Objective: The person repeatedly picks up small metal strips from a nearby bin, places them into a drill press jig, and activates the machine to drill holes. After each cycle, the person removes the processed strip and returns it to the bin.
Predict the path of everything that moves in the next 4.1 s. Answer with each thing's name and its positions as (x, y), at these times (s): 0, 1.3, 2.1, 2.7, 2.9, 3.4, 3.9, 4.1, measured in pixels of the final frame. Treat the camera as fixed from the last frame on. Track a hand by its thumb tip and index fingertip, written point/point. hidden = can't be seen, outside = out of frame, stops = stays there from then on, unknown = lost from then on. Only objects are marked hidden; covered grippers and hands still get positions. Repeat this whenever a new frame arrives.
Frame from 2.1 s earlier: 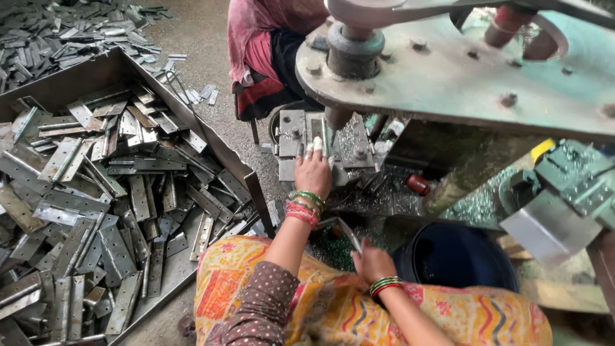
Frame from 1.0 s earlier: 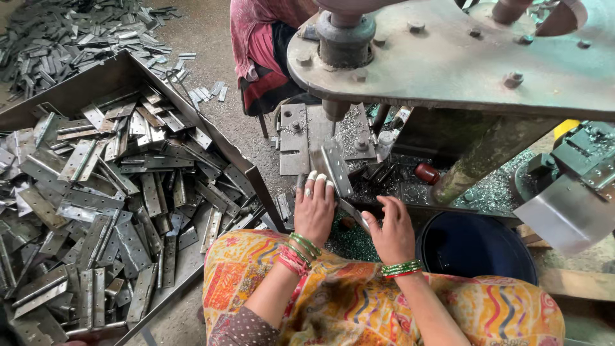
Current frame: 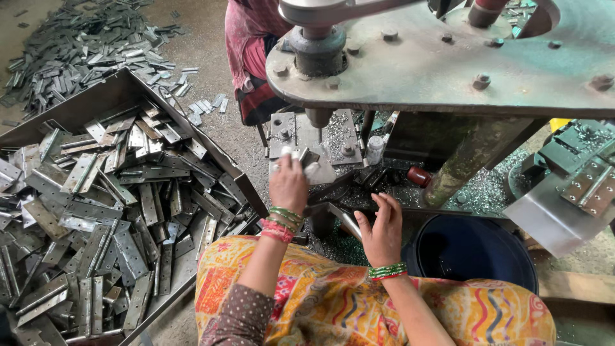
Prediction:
steel hinge with holes: (305, 161) (317, 155) (320, 155) (317, 144) (315, 135) (314, 132) (312, 130) (311, 126)
left hand: (303, 176)/(295, 166) (318, 184)/(312, 174) (316, 180)/(313, 174) (313, 167)/(312, 164) (315, 163)/(314, 158) (312, 165)/(312, 162) stops
right hand: (357, 212)/(375, 194) (353, 247)/(365, 240) (354, 240)/(368, 231) (351, 239)/(365, 233) (350, 243)/(363, 237) (351, 236)/(366, 228) (350, 239)/(366, 231) (350, 243)/(365, 237)

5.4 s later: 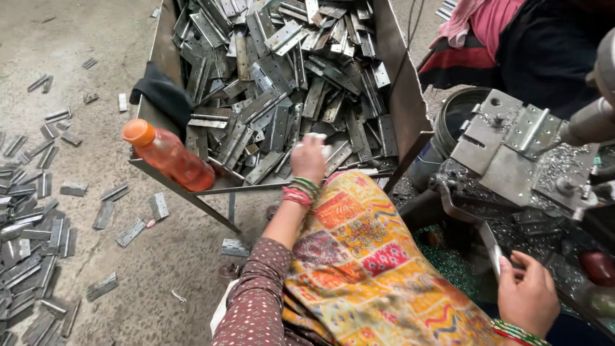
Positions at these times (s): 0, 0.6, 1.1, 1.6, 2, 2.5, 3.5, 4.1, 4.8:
bent metal drill press lever: (489, 242) (492, 243) (488, 241) (506, 247) (505, 245) (485, 251) (498, 244) (501, 242) (511, 243)
steel hinge with holes: (533, 131) (533, 131) (533, 131) (533, 131) (533, 131) (548, 120) hidden hidden hidden
steel hinge with holes: hidden (283, 122) (323, 121) (526, 178) (524, 172) (531, 166) (539, 148) (541, 140) (534, 158)
left hand: (325, 151)/(322, 138) (278, 138)/(272, 130) (312, 121)/(302, 113) (508, 198)/(507, 171) (505, 200)/(505, 184) (512, 193)/(512, 178) (516, 176)/(515, 170) (515, 169)/(515, 164) (509, 188)/(509, 184)
right hand: (503, 259)/(515, 264) (504, 261)/(516, 263) (497, 262)/(507, 258) (508, 264)/(520, 261) (504, 263)/(518, 260) (478, 275)/(492, 280) (484, 268)/(508, 273) (488, 266)/(512, 271) (529, 256)/(554, 255)

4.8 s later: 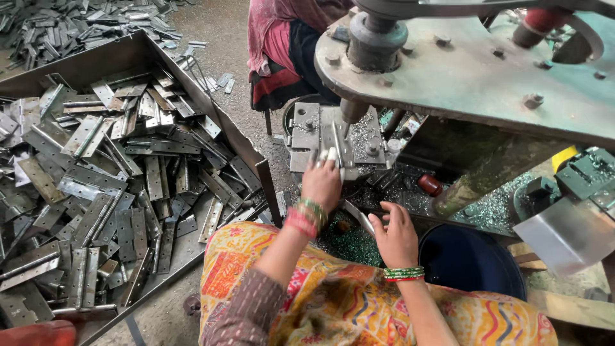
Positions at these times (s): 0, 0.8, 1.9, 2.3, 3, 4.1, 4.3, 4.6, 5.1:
bent metal drill press lever: (357, 214) (359, 216) (354, 225) (359, 216) (356, 221) (356, 216) (354, 228) (363, 227) (350, 224)
steel hinge with holes: (336, 145) (332, 159) (336, 149) (337, 146) (337, 128) (333, 124) stops
left hand: (336, 175)/(335, 170) (322, 169)/(319, 155) (339, 174)/(331, 160) (334, 170)/(331, 161) (337, 156)/(334, 149) (331, 154)/(329, 153) (332, 149)/(330, 146) (324, 169)/(325, 158) (136, 232)/(107, 230)
right hand: (370, 217)/(382, 206) (370, 216)/(384, 205) (356, 249)/(371, 239) (362, 239)/(377, 233) (358, 241)/(372, 236) (358, 238)/(374, 231) (359, 247)/(370, 240) (367, 241)/(378, 236) (363, 226)/(372, 223)

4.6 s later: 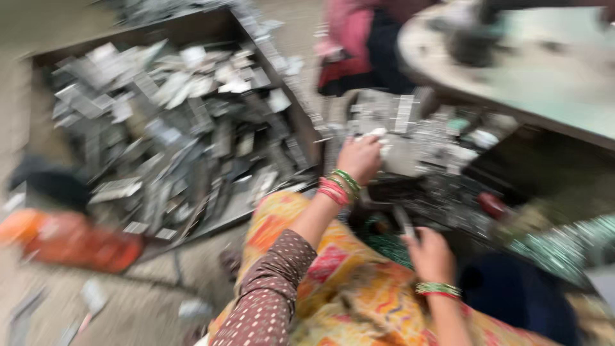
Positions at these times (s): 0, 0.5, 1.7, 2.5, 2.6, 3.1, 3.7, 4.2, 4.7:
bent metal drill press lever: (403, 221) (391, 215) (398, 211) (398, 213) (395, 215) (397, 209) (400, 209) (398, 223) (395, 221)
steel hinge with holes: (403, 113) (403, 113) (403, 113) (403, 113) (403, 113) (388, 105) (393, 105) (395, 98) hidden
steel hinge with holes: hidden (165, 184) (382, 152) (390, 148) (388, 145) (386, 142) (389, 143) (390, 137) (392, 116)
left hand: (373, 156)/(375, 145) (190, 190)/(166, 183) (387, 170)/(377, 151) (387, 159)/(384, 150) (385, 156)/(383, 147) (385, 153)/(381, 145) (382, 165)/(379, 157) (384, 163)/(382, 157) (387, 155)/(385, 150)
right hand: (405, 236)/(417, 234) (404, 219)/(414, 219) (407, 224)/(416, 216) (402, 229)/(414, 223) (397, 237)/(412, 230) (396, 230)/(412, 226) (401, 230)/(418, 227) (398, 246)/(413, 246) (396, 247)/(410, 246)

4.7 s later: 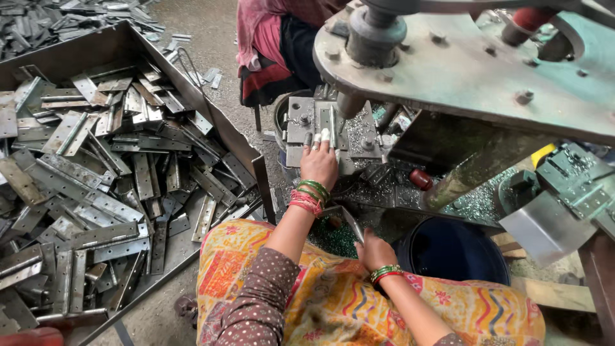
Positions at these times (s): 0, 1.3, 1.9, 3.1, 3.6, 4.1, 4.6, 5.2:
steel hinge with holes: (331, 125) (345, 180) (296, 153) (333, 149) (330, 140) (330, 140) (328, 137) (328, 127)
left hand: (332, 162)/(330, 157) (338, 191)/(339, 182) (320, 153)/(320, 143) (336, 172)/(329, 163) (334, 166)/(326, 155) (332, 169)/(325, 156) (328, 163)/(326, 159) (328, 159)/(327, 159)
right hand: (356, 247)/(367, 243) (377, 209)/(390, 198) (376, 208)/(388, 196) (352, 244)/(367, 236) (356, 240)/(371, 237) (355, 241)/(367, 237) (351, 236)/(368, 229) (352, 233)/(369, 226)

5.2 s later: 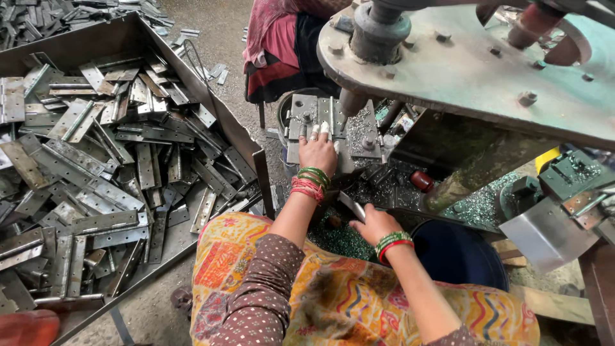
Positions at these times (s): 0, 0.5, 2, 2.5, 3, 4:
steel hinge with holes: (331, 117) (331, 111) (331, 111) (331, 111) (331, 111) (330, 105)
tarnished steel hinge with holes: hidden hidden (126, 176) (309, 133) (340, 154) (336, 147)
left hand: (330, 150)/(328, 150) (302, 159)/(305, 148) (141, 189)/(113, 178) (310, 145)/(303, 127) (346, 171)/(331, 155) (341, 173)/(332, 162)
right hand: (352, 224)/(370, 218) (354, 224)/(364, 218) (364, 217)/(371, 206) (364, 219)/(371, 209) (360, 221)/(368, 210) (357, 222)/(372, 216)

